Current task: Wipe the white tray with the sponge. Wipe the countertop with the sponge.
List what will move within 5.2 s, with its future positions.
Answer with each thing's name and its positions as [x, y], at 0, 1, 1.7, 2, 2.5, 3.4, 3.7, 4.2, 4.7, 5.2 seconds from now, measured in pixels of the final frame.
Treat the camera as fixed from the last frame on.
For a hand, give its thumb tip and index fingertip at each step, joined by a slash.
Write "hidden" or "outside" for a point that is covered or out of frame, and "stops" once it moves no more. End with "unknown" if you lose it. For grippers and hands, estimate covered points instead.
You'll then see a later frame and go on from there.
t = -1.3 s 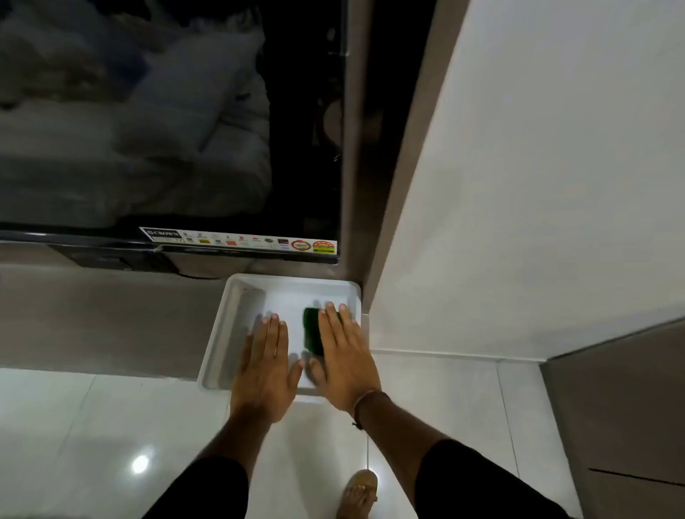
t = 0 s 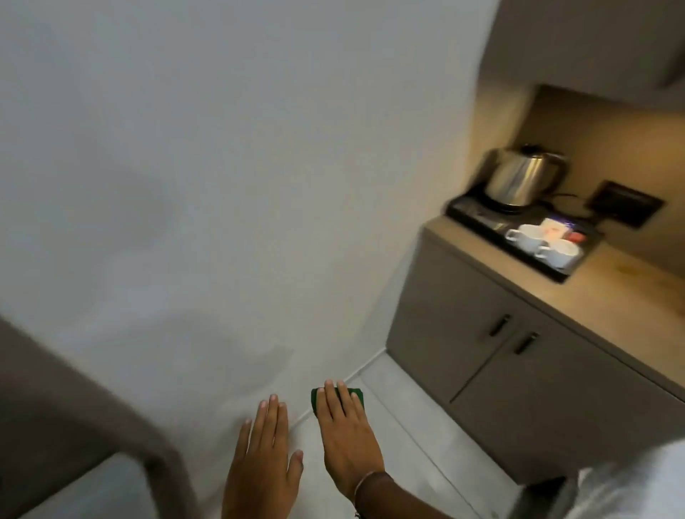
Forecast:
green sponge: [337, 402] [655, 322] outside outside outside [668, 284] [662, 282] [632, 266] [620, 276] [647, 307]
left hand: [313, 432]/[290, 423] [627, 314]/[623, 290] [620, 319]/[619, 298] [620, 318]/[620, 296] stops
right hand: [345, 422]/[337, 377] [640, 325]/[657, 303] [683, 329]/outside outside outside [662, 293]/[663, 276] [658, 286]/[661, 271] [625, 275]/[627, 259] [615, 282]/[612, 264] [650, 310]/[650, 289]

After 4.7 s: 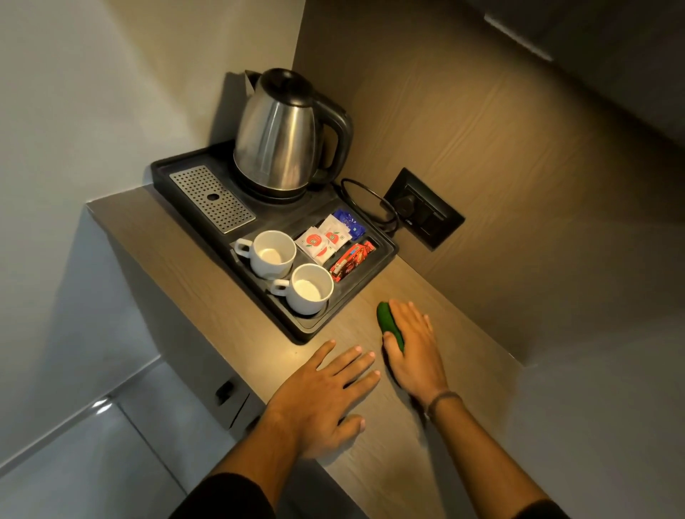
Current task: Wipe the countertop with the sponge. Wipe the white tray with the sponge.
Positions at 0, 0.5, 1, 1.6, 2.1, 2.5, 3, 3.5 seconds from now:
green sponge: [396, 325] [412, 382] [427, 443] [336, 455] outside hidden hidden hidden
left hand: [368, 414]/[380, 367] [369, 416]/[380, 367] [364, 416]/[377, 368] [231, 500]/[233, 419] unknown
right hand: [388, 336]/[392, 303] [413, 389]/[422, 354] [412, 445]/[434, 408] [330, 482]/[341, 430] outside unknown

